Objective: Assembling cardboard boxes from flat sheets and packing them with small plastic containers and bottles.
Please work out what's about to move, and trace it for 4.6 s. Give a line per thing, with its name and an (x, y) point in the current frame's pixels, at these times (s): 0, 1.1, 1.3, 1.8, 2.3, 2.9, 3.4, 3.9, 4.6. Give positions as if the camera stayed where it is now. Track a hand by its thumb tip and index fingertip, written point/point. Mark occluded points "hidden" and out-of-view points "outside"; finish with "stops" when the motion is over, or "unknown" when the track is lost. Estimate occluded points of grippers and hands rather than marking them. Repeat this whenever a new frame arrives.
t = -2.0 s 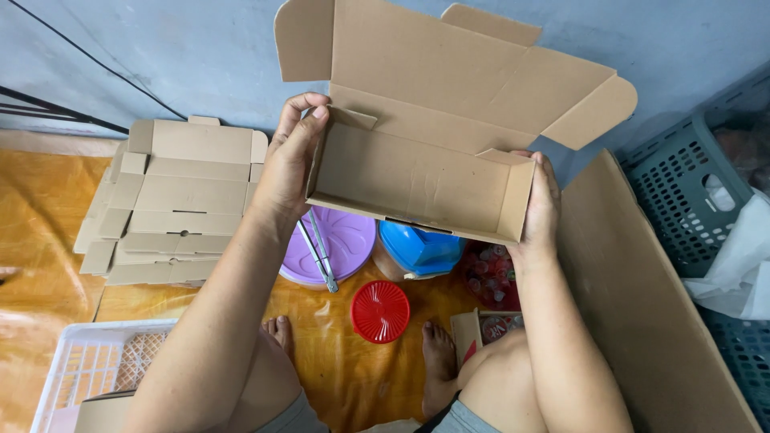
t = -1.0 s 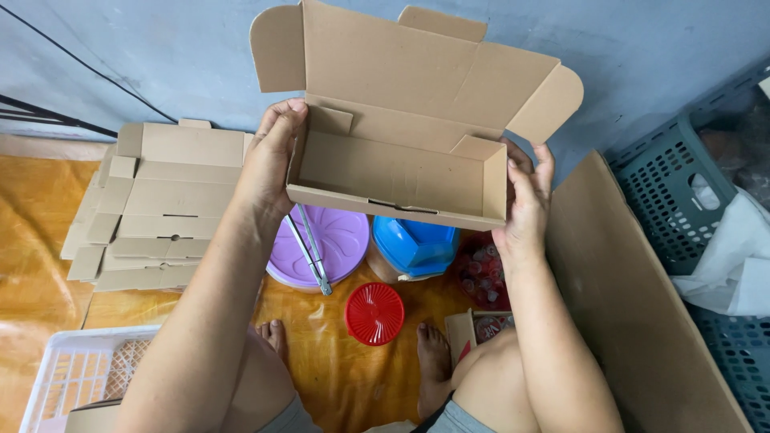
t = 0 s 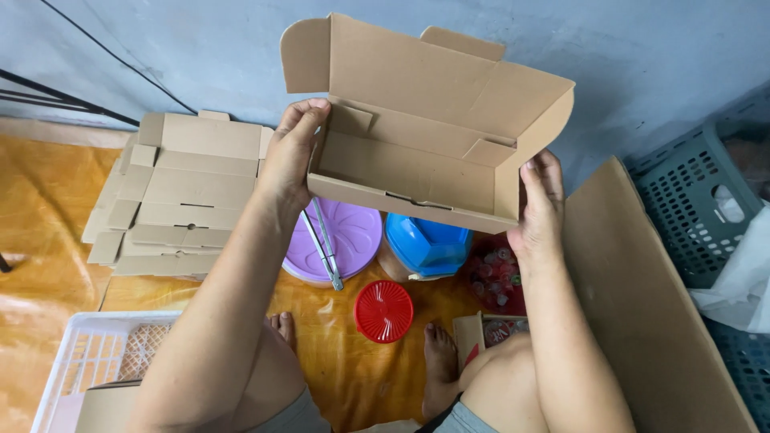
left hand: (323, 106)/(323, 104) (316, 96)/(323, 111) (319, 101)/(323, 112) (323, 118)/(329, 92) (318, 120)/(326, 99) (319, 103)/(327, 103) (320, 111)/(326, 106) (323, 118)/(323, 105) (337, 124)/(329, 114)
right hand: (528, 161)/(530, 149) (522, 161)/(520, 151) (518, 164)/(518, 154) (513, 171)/(520, 151) (513, 177)/(526, 150) (527, 164)/(521, 148) (534, 158)/(520, 151) (519, 171)/(520, 148) (509, 175)/(514, 136)

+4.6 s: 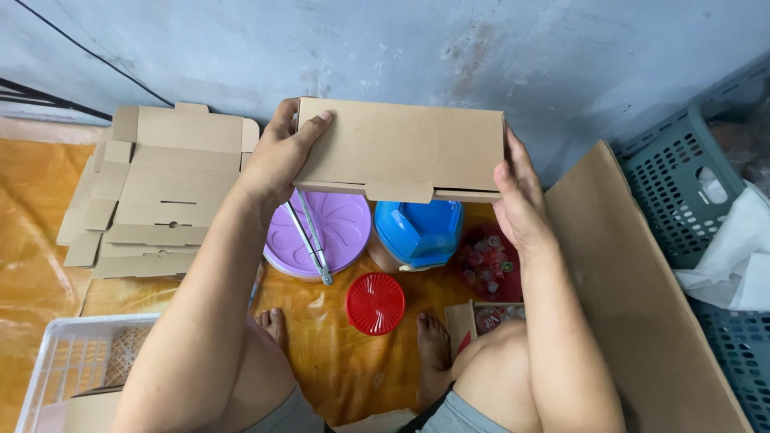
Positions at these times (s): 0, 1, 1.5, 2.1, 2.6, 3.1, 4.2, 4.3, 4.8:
brown cardboard box with hinged lid: (401, 150) (417, 147) (408, 157) (405, 146) (411, 137) (406, 140) (402, 138) (404, 137) (429, 128)
left hand: (321, 114)/(313, 104) (312, 95)/(317, 88) (272, 87)/(325, 102) (285, 89)/(321, 95) (283, 97)/(312, 81) (287, 100)/(301, 82) (284, 98)/(306, 77) (276, 100)/(304, 76) (304, 108)/(321, 80)
right hand: (498, 163)/(503, 122) (483, 171)/(511, 125) (466, 191)/(504, 129) (466, 193)/(492, 136) (471, 190)/(500, 131) (454, 191)/(496, 127) (467, 197)/(490, 132) (466, 196)/(490, 133) (499, 179)/(490, 124)

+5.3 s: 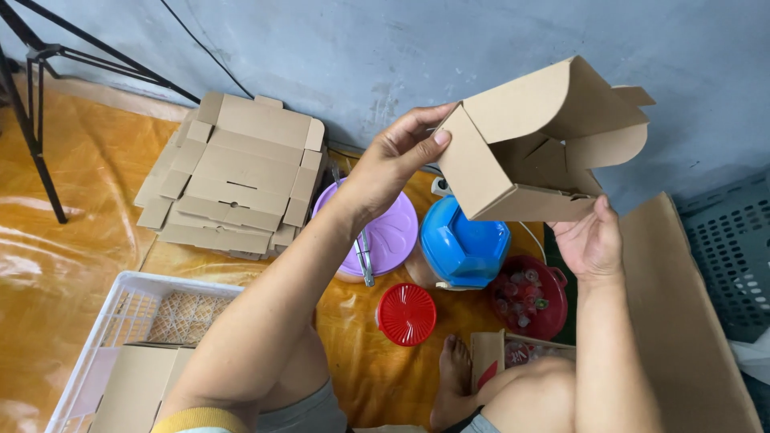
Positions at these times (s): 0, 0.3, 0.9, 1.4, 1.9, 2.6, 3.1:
brown cardboard box with hinged lid: (535, 156) (517, 150) (573, 152) (554, 156) (526, 151) (513, 163) (511, 163)
left hand: (445, 136)/(453, 107) (415, 121)/(423, 95) (485, 179)/(504, 126) (494, 194)/(497, 109) (435, 160)/(457, 95) (420, 147)/(426, 122) (422, 155)/(432, 116)
right hand: (610, 195)/(581, 171) (579, 202)/(568, 181) (600, 184)/(564, 176) (584, 189)/(550, 178) (606, 187)/(579, 171) (583, 207)/(598, 173) (591, 216)/(605, 172)

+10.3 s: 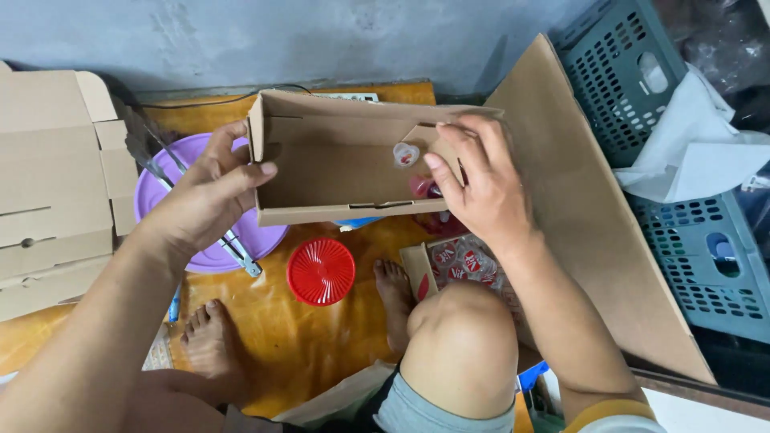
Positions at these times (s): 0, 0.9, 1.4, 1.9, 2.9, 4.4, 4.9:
brown cardboard box with hinged lid: (367, 162) (348, 150) (355, 153) (363, 169) (343, 172) (339, 156) (339, 156)
bunch of three small jelly cups: (416, 173) (409, 150) (404, 148) (393, 159) (375, 157) (371, 143) (371, 143)
left hand: (262, 177)/(265, 128) (256, 161)/(244, 122) (265, 174)/(260, 150) (284, 189)/(275, 155) (284, 184)/(257, 142) unknown
right hand: (429, 156)/(438, 127) (434, 170)/(430, 155) (439, 156)/(436, 157) (427, 183)/(436, 170) (429, 191)/(436, 181) (503, 282)/(509, 282) (473, 289)/(489, 273)

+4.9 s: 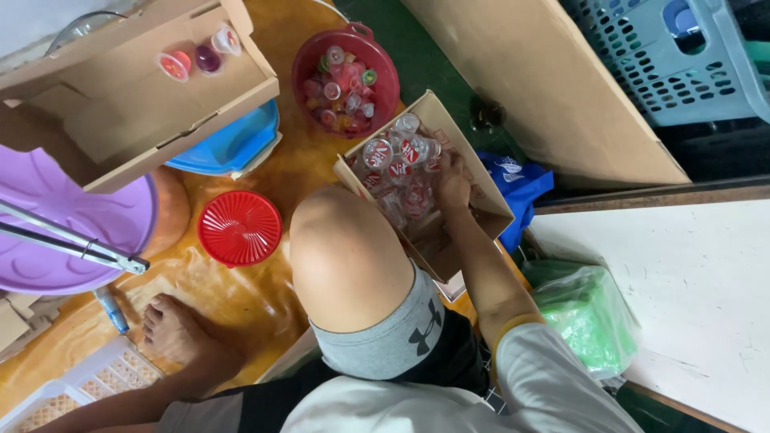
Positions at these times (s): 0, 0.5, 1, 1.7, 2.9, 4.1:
clear sealed water cup with red label: hidden (450, 153) (7, 285) outside outside outside
right hand: (433, 175)/(443, 150) (450, 165)/(463, 153) (17, 255)/outside outside outside outside

